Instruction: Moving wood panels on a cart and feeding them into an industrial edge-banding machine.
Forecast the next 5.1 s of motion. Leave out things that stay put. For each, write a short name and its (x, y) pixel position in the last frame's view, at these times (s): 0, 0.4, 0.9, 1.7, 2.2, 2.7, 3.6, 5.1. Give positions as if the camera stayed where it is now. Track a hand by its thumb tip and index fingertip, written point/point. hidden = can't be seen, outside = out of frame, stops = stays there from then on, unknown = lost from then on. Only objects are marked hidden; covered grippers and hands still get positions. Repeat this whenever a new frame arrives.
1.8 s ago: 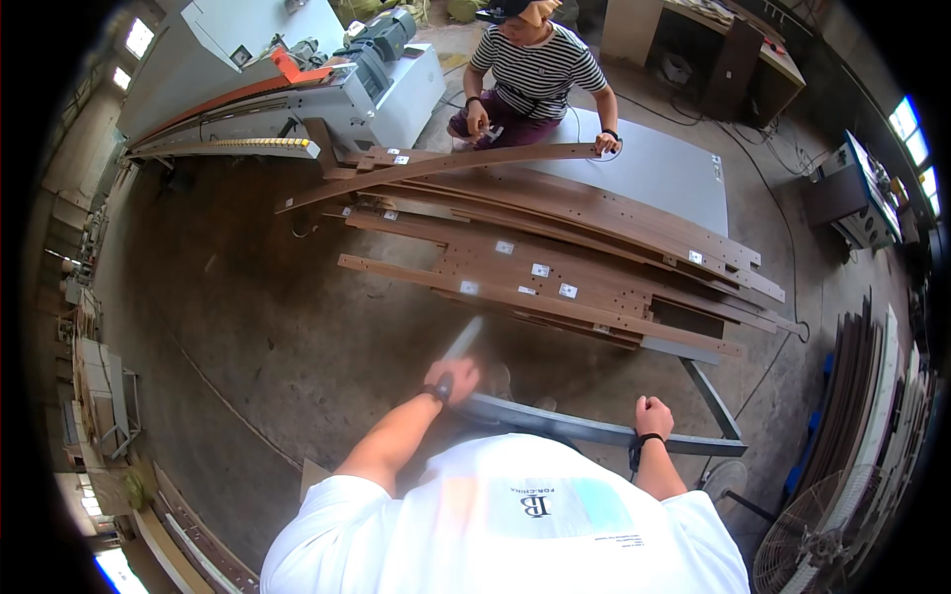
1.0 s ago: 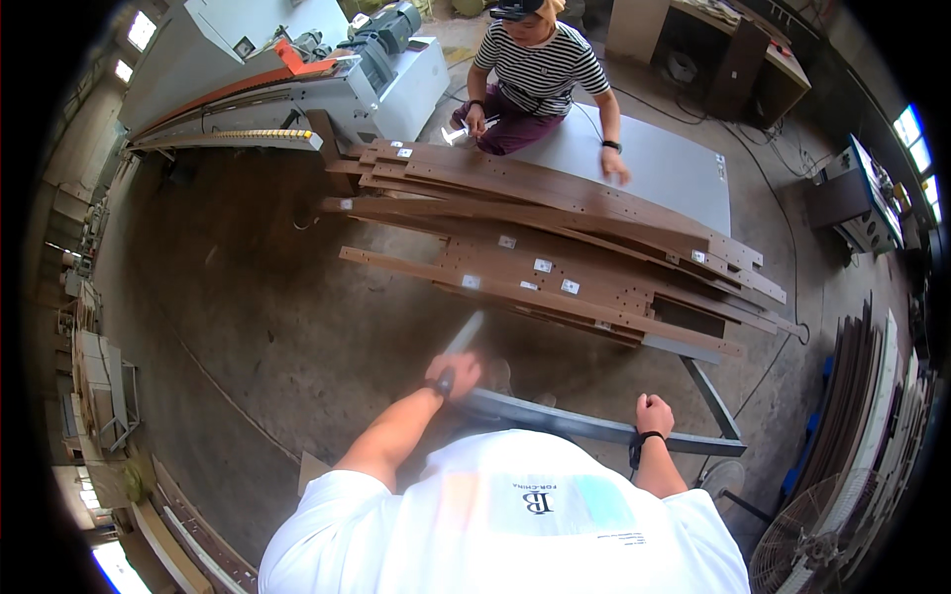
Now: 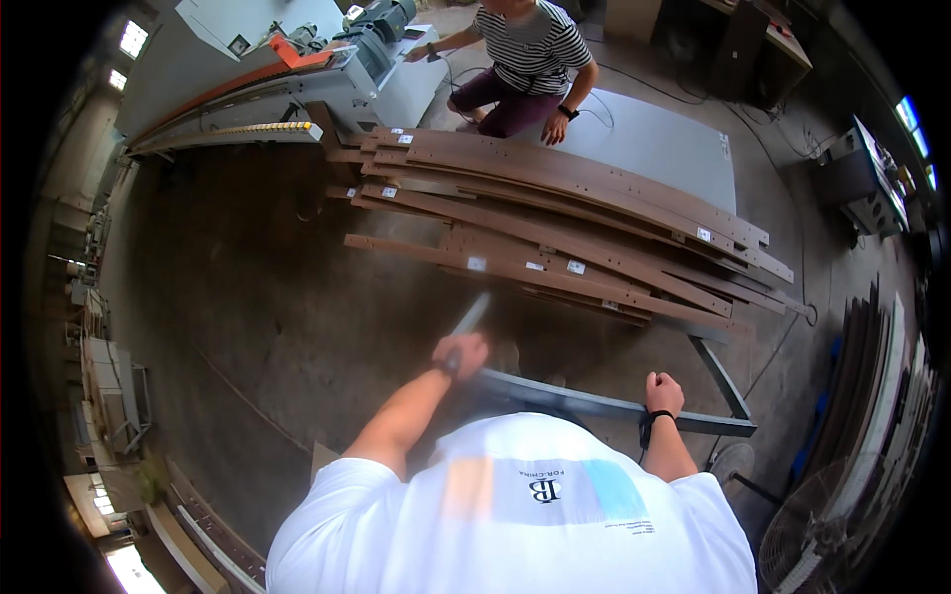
metal cart loaded with wood panels: (576, 241) (576, 241) (576, 241) (545, 228) (562, 234) (558, 277) (450, 286) (338, 280)
left hand: (484, 341)/(476, 343) (486, 337)/(479, 339) (489, 347)/(482, 351) (493, 341)/(487, 339) (491, 371)/(475, 358) (450, 376)/(434, 362) (365, 362)/(372, 346) (290, 291)/(297, 285)
right hand: (653, 370)/(656, 381) (649, 371)/(653, 380) (639, 402)/(655, 397) (633, 397)/(653, 393) (625, 412)/(650, 407) (578, 429)/(604, 427) (448, 423)/(468, 418) (327, 356)/(334, 356)

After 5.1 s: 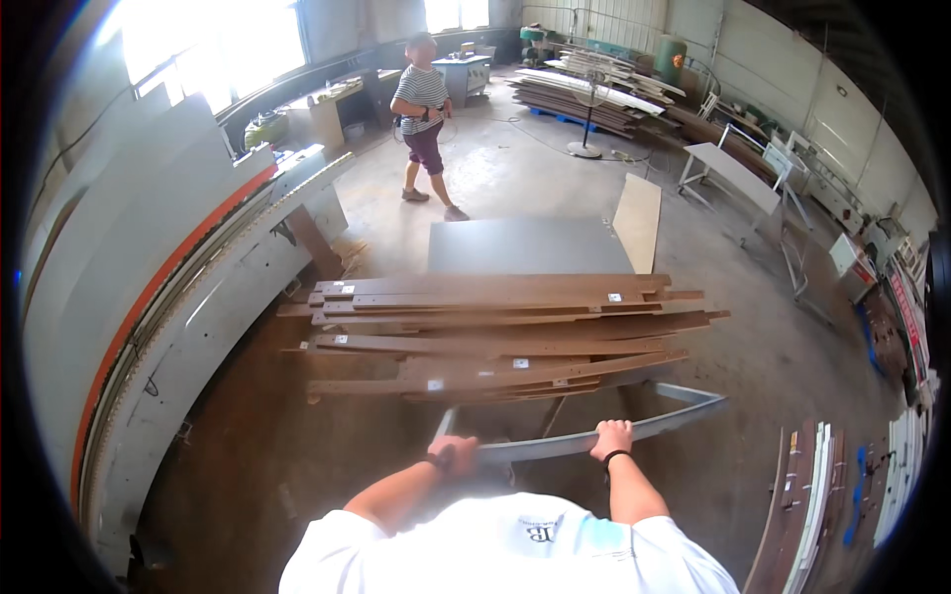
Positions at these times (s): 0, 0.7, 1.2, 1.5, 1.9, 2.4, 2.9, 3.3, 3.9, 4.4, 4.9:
metal cart loaded with wood panels: (516, 333) (494, 484) outside outside outside outside hidden hidden hidden hidden hidden
left hand: (479, 458)/(469, 449) (375, 558)/(375, 544) outside outside outside unknown
right hand: (599, 440)/(602, 428) outside/(507, 585) outside outside outside unknown

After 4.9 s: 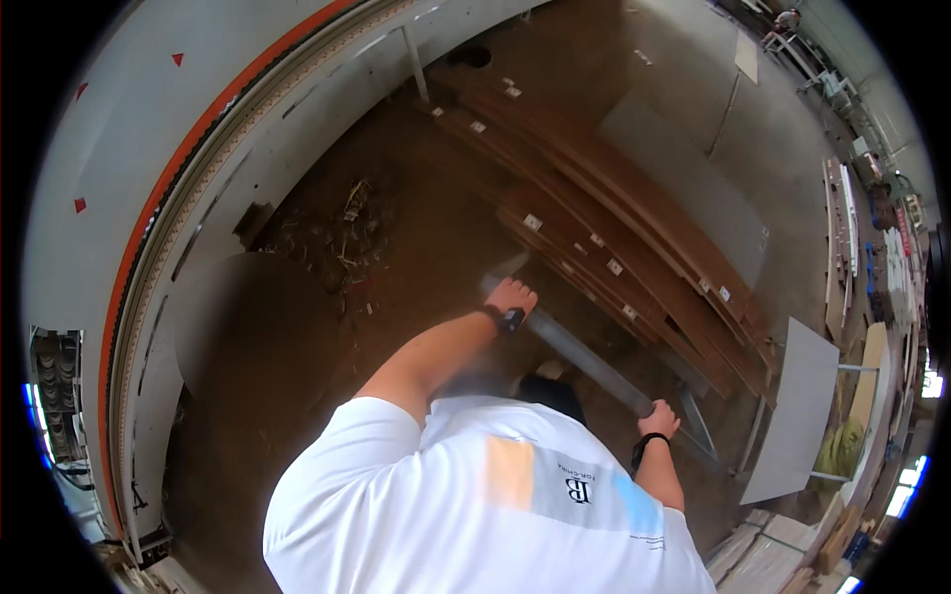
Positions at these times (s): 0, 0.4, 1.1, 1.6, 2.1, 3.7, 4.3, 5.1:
metal cart loaded with wood panels: (624, 235) (566, 311) (454, 444) (536, 579) outside outside outside outside
left hand: (516, 306)/(522, 298) (451, 375)/(456, 365) (403, 481)/(405, 477) (415, 583)/(421, 578) outside outside outside outside
right hand: (639, 416)/(648, 403) (586, 472)/(595, 462) (514, 554)/(530, 543) outside outside outside outside outside

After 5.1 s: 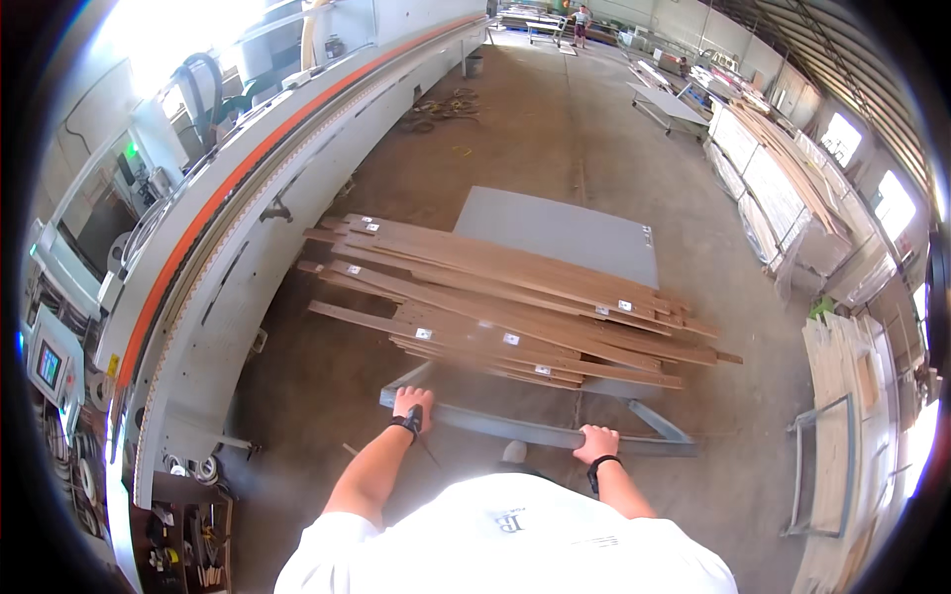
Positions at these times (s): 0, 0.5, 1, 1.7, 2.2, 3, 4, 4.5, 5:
metal cart loaded with wood panels: (526, 300) (511, 370) (481, 439) (470, 549) outside outside outside outside outside
left hand: (424, 411)/(427, 398) (410, 509)/(414, 497) (380, 577)/(380, 566) outside outside outside unknown
right hand: (577, 445)/(581, 432) (574, 533)/(578, 519) outside outside outside outside unknown

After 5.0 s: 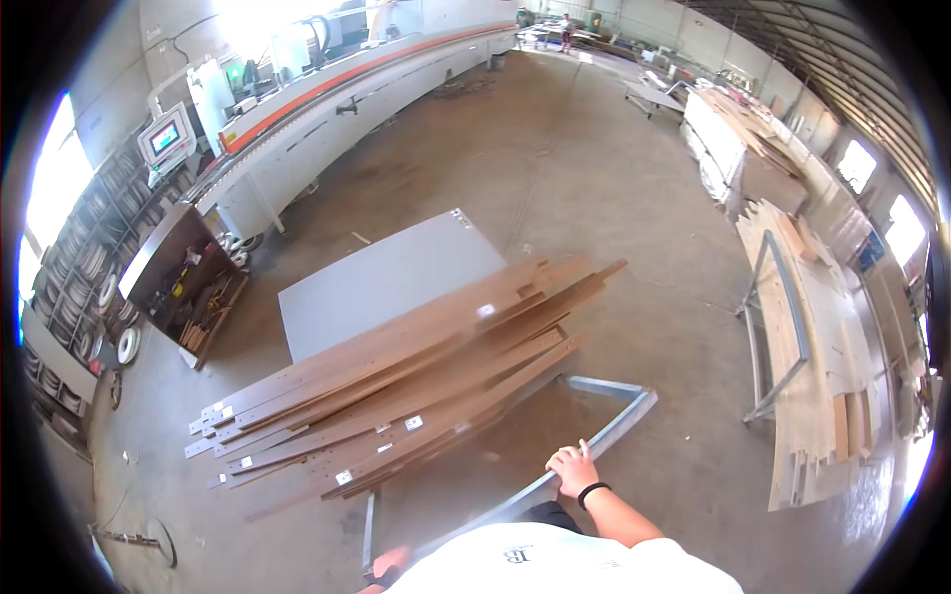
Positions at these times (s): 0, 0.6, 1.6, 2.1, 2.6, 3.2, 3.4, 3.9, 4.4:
metal cart loaded with wood panels: (421, 371) (390, 302) (314, 277) (316, 275) (270, 272) (269, 317) (330, 314) stops
left hand: (411, 555)/(405, 554) (422, 478)/(420, 466) (388, 393)/(379, 378) (387, 437)/(364, 436) (389, 518)/(389, 524) (323, 572)/(321, 571) (287, 569)/(287, 568) (209, 566)/(210, 564) (170, 554)/(171, 550)
right hand: (561, 474)/(549, 466) (545, 356)/(529, 348) (444, 304)/(434, 304) (436, 279)/(426, 280) (342, 357)/(355, 342) (361, 391)/(356, 360) (314, 465)/(325, 438) (255, 516)/(276, 522) (232, 557)/(244, 561)

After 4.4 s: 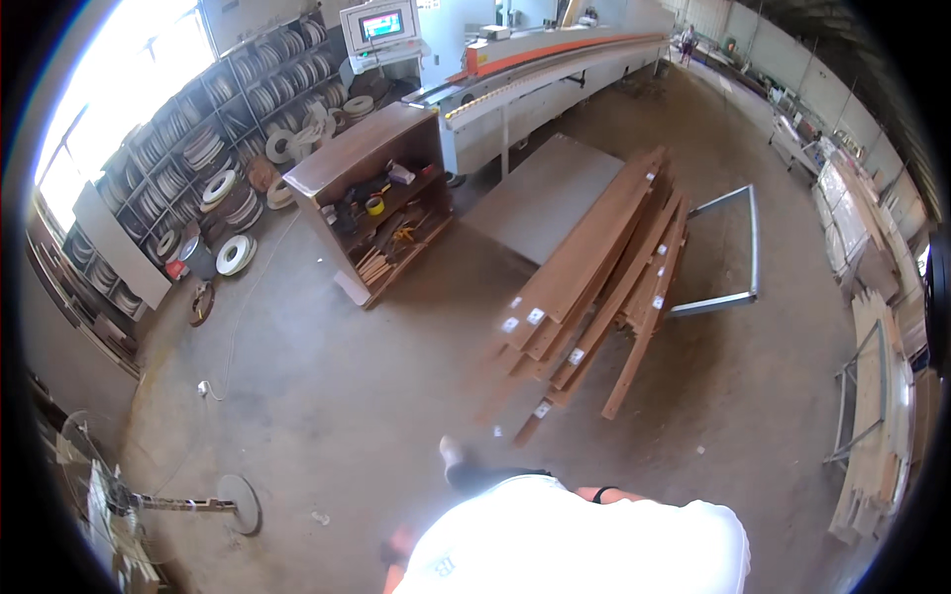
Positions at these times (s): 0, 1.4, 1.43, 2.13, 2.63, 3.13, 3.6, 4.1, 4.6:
left hand: (421, 525)/(412, 519) (379, 259)/(380, 259) (386, 257)/(387, 257) (412, 203)/(413, 203) (411, 157)/(412, 160) (412, 162)/(413, 165) (411, 157)/(412, 160) (408, 158)/(408, 161) (408, 172)/(413, 176)
right hand: (562, 498)/(565, 499) (448, 359)/(445, 374) (455, 356)/(453, 370) (501, 246)/(503, 250) (486, 209)/(488, 219) (469, 178)/(472, 188) (456, 151)/(458, 163) (455, 144)/(459, 154) (455, 162)/(464, 168)

